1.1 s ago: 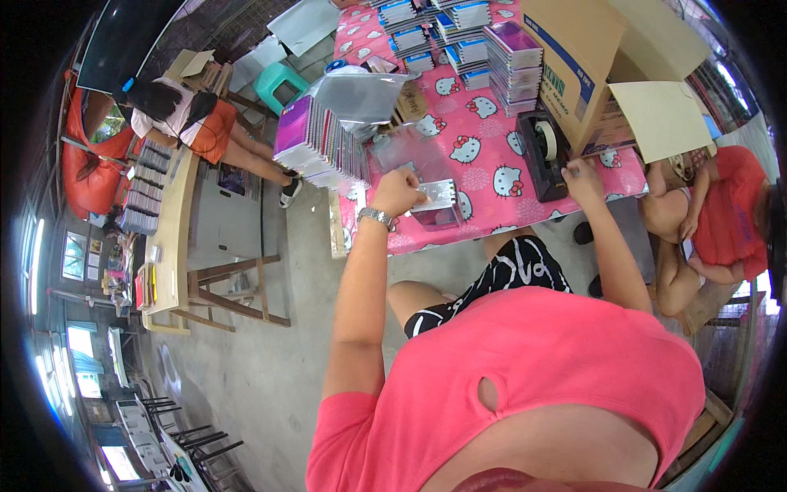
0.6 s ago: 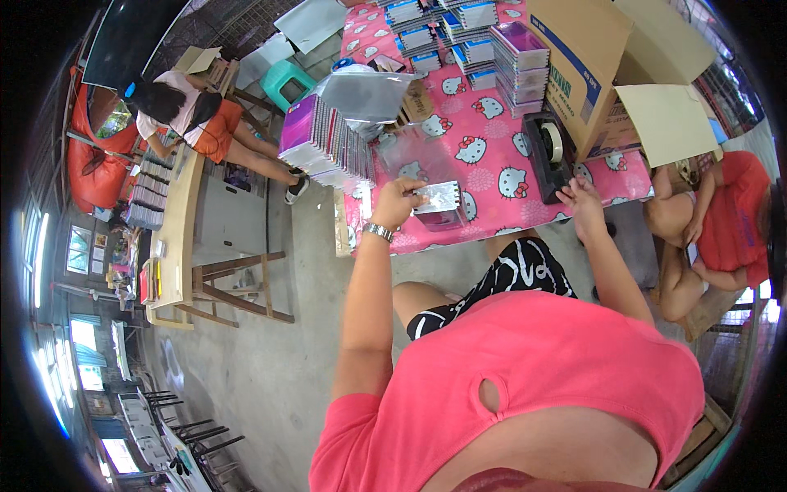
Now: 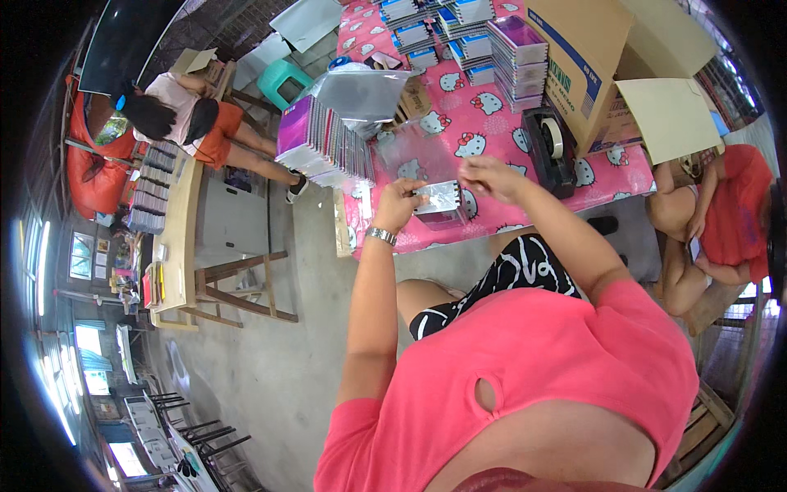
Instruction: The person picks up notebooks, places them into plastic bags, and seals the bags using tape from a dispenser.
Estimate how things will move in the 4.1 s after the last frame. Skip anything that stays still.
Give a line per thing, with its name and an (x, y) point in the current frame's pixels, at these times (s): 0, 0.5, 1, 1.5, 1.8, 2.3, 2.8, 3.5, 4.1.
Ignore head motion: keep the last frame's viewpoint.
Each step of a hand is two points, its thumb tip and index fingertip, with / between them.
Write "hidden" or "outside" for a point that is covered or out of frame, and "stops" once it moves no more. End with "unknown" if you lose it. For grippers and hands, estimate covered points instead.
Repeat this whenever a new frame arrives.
purple notebook bundle in clear plastic bag: (440, 203) (444, 202) (444, 202) (442, 201) (441, 199) (440, 202) (442, 96) (508, 17) (509, 17)
strip of clear tape: (460, 182) (425, 183) (435, 189) hidden hidden hidden hidden hidden hidden
left hand: (427, 199)/(426, 185) (430, 199)/(426, 190) (430, 198)/(429, 185) (430, 196)/(427, 177) (425, 200)/(426, 185) (456, 275)/(442, 261) (430, 300)/(421, 294) stops
right hand: (463, 173)/(468, 180) (422, 187)/(434, 176) (440, 190)/(442, 171) (441, 186)/(446, 186) (443, 187)/(445, 189) (464, 235)/(468, 185) (451, 116)/(468, 66) (514, 25)/(516, 15) (504, 20)/(509, 12)

